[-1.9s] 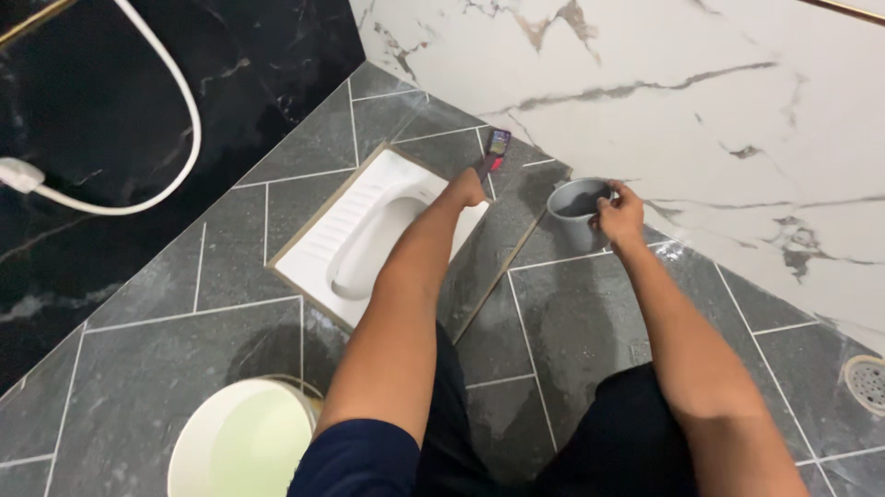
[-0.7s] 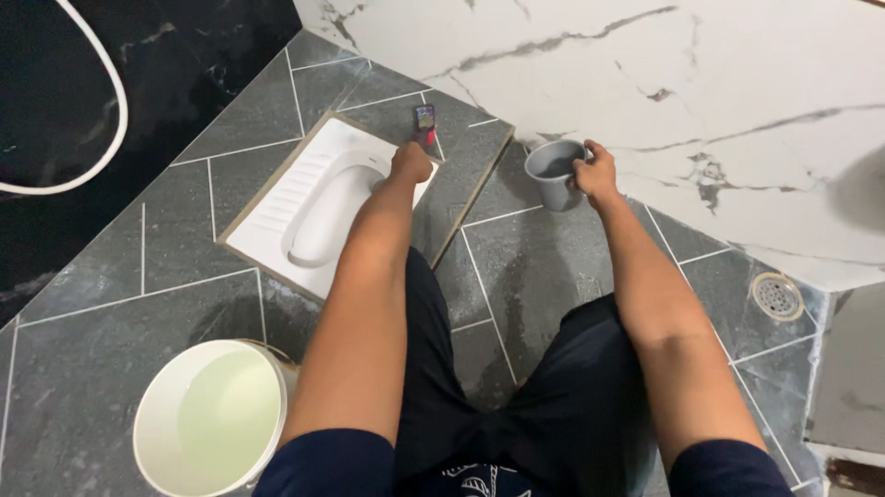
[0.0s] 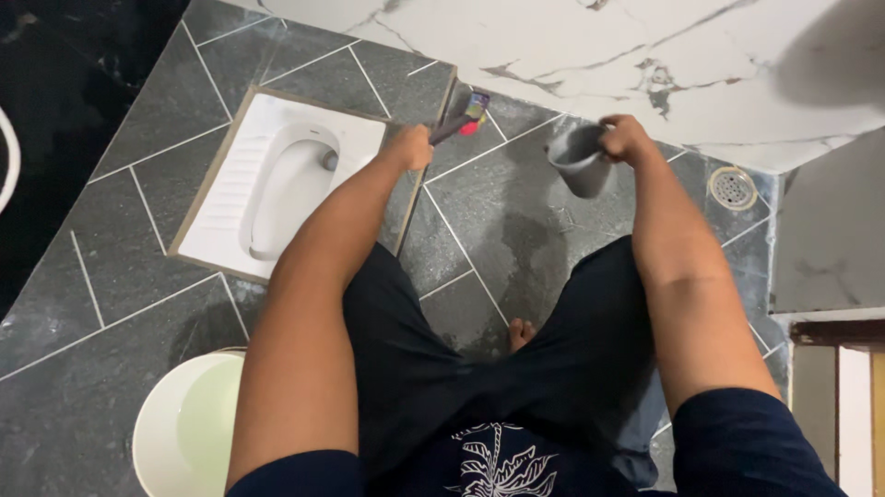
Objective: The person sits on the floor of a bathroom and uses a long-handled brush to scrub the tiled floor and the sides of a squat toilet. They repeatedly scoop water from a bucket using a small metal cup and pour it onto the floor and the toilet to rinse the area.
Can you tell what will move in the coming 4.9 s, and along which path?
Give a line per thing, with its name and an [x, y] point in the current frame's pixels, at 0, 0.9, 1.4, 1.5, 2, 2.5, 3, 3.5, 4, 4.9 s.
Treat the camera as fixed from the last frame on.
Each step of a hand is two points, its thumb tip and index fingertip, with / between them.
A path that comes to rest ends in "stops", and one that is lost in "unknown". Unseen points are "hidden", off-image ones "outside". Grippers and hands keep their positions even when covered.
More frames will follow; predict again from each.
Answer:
long-handled scrub brush with red bristles: [455, 124] [451, 130] [444, 136] [442, 136] [447, 134] [445, 136] [445, 131] [485, 138] [471, 129] [475, 133]
gray mug with handle: [581, 159] [511, 84] [649, 212] [634, 201] [543, 82] [570, 147] [571, 135] [574, 141] [565, 140] [563, 138]
left hand: [429, 150]/[424, 140] [436, 152]/[435, 146] [419, 157]/[417, 148] [418, 156]/[415, 147] [429, 151]/[428, 143] [429, 152]/[428, 143] [429, 152]/[428, 145] [452, 156]/[455, 150] [442, 154]/[441, 146] [440, 157]/[439, 147]
right hand: [601, 144]/[595, 127] [538, 82]/[548, 52] [655, 184]/[660, 185] [646, 171]/[651, 168] [540, 47]/[543, 38] [591, 120]/[589, 106] [596, 113]/[598, 96] [597, 118]/[600, 102] [589, 118]/[590, 103] [579, 115]/[581, 112]

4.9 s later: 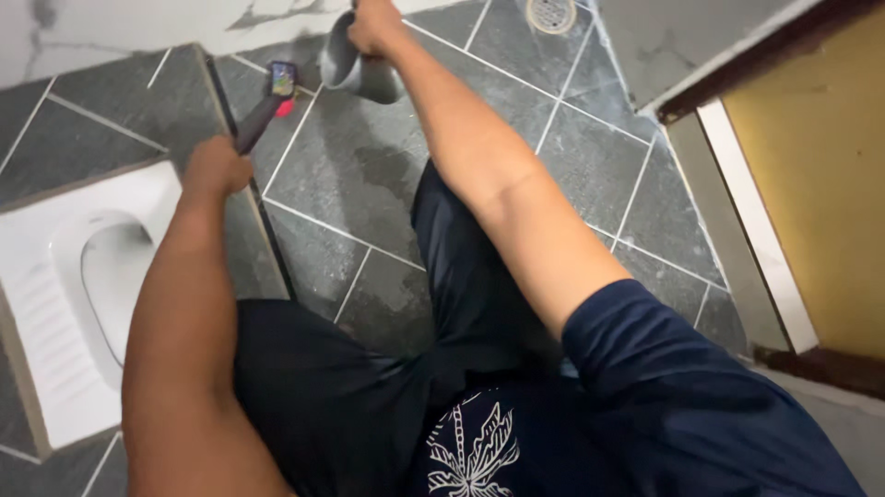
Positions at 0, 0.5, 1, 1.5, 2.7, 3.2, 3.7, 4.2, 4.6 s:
long-handled scrub brush with red bristles: [263, 113] [259, 112] [260, 102] [192, 120] [251, 98] [265, 102] [265, 118] [308, 133] [302, 135]
gray mug with handle: [359, 64] [363, 63] [359, 56] [277, 66] [324, 69] [318, 84] [315, 88] [312, 81] [315, 80]
left hand: [244, 163]/[235, 150] [237, 158]/[233, 148] [240, 148]/[238, 139] [173, 147]/[167, 160] [263, 154]/[257, 149] [297, 182]/[284, 172] [300, 217]/[283, 200] [321, 216]/[318, 192] [337, 226]/[337, 217]
right hand: [359, 29]/[359, 22] [368, 48]/[369, 43] [372, 40]/[372, 30] [287, 33]/[279, 21] [327, 38]/[321, 11] [326, 58]/[315, 31] [322, 66]/[309, 38] [319, 58]/[308, 31] [321, 57]/[310, 27]

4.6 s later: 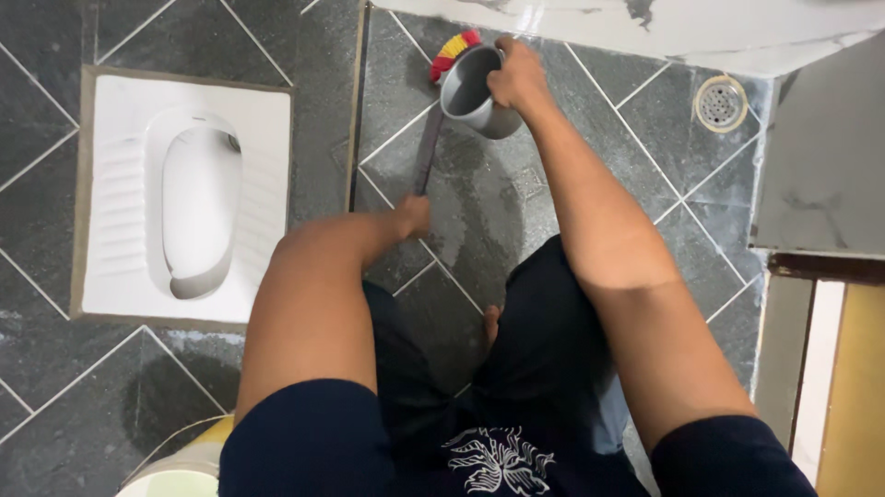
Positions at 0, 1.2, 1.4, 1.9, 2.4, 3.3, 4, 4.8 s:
long-handled scrub brush with red bristles: [433, 127] [55, 348] [3, 458] outside outside outside outside outside
gray mug with handle: [481, 92] [141, 225] [164, 253] [193, 203] [99, 353] [199, 441] [210, 455] [212, 457]
left hand: [423, 225]/[426, 216] [103, 351]/[110, 349] [33, 443]/[39, 441] outside outside outside outside outside
right hand: [499, 76]/[503, 41] [155, 189]/[145, 167] [179, 233]/[140, 197] [198, 186]/[164, 158] [121, 322]/[38, 320] [197, 446]/[148, 468] [203, 454]/[152, 468] [203, 447]/[159, 458]

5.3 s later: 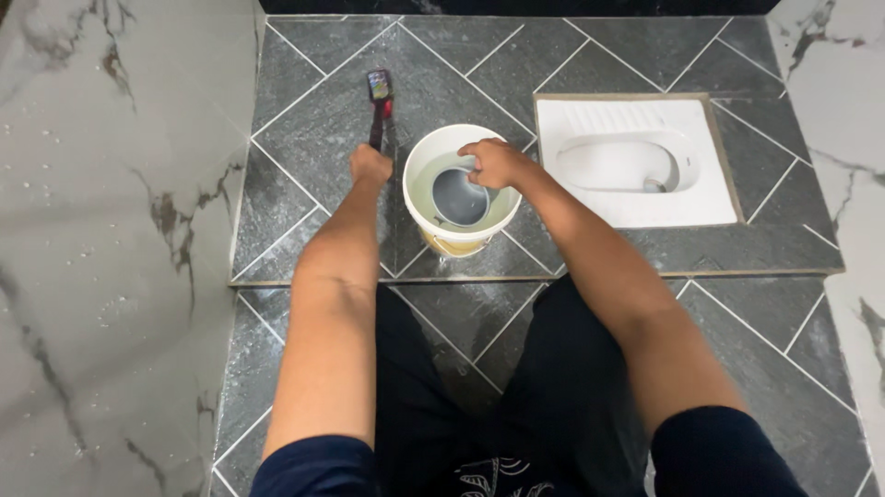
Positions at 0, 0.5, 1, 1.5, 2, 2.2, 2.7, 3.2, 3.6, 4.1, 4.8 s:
long-handled scrub brush with red bristles: [378, 119] [369, 124] [355, 133] [335, 154] [366, 145] [301, 162] [412, 140] [330, 138] [337, 131] [319, 150] [420, 108]
gray mug with handle: [462, 195] [454, 183] [470, 193] [470, 208] [469, 208] [465, 202] [455, 199] [454, 192] [440, 190] [455, 195] [457, 181]
left hand: [382, 159]/[374, 156] [386, 159]/[373, 156] [371, 161]/[361, 162] [366, 183]/[357, 183] [375, 181]/[370, 181] [336, 184]/[335, 186] [399, 177]/[391, 170] [357, 169]/[354, 169] [381, 164]/[365, 163] [364, 163]/[356, 168] [408, 144]/[398, 142]
right hand: [472, 180]/[461, 154] [460, 172]/[451, 146] [488, 181]/[480, 157] [488, 200]/[480, 177] [496, 205]/[489, 181] [492, 201]/[486, 177] [484, 198]/[480, 174] [474, 194]/[474, 163] [467, 196]/[465, 163] [464, 206]/[461, 160] [474, 192]/[472, 143]

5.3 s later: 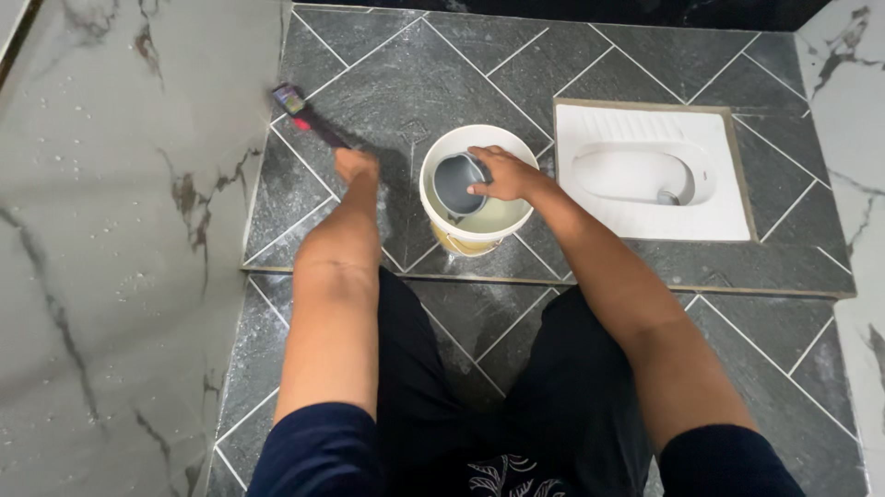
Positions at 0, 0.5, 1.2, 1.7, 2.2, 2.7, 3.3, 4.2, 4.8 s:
long-handled scrub brush with red bristles: [317, 126] [434, 105] [340, 108] [412, 109] [404, 108] [371, 109] [357, 113] [420, 107] [383, 102]
left hand: [361, 148]/[354, 151] [415, 140]/[405, 138] [368, 134]/[359, 140] [418, 128]/[410, 133] [416, 137]/[407, 137] [393, 129]/[386, 135] [391, 135]/[381, 137] [420, 130]/[410, 137] [397, 126]/[387, 135]

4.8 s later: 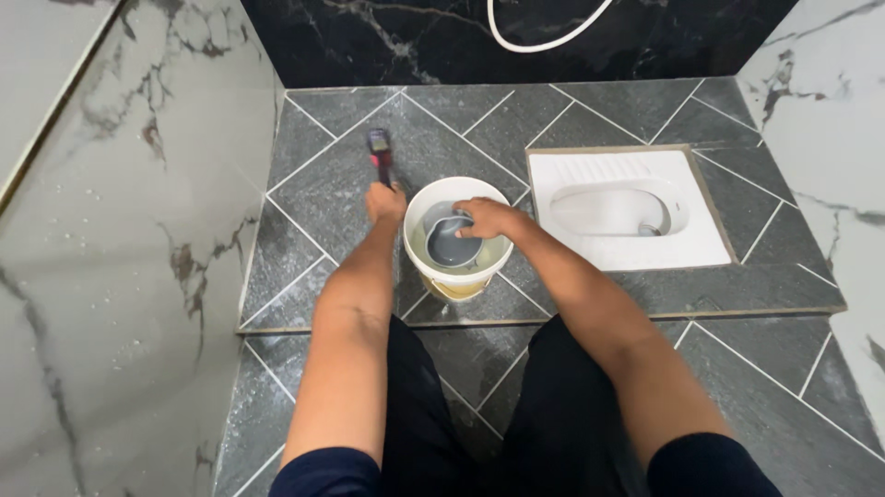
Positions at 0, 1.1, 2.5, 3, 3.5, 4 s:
long-handled scrub brush with red bristles: [383, 164] [415, 160] [375, 158] [368, 158] [381, 158] [358, 164]
left hand: [395, 184]/[386, 193] [416, 175]/[407, 179] [387, 178]/[380, 182] [385, 176]/[379, 185] [391, 177]/[384, 182] [379, 178]/[370, 188]
right hand: [459, 237]/[454, 207] [454, 213]/[465, 187] stops

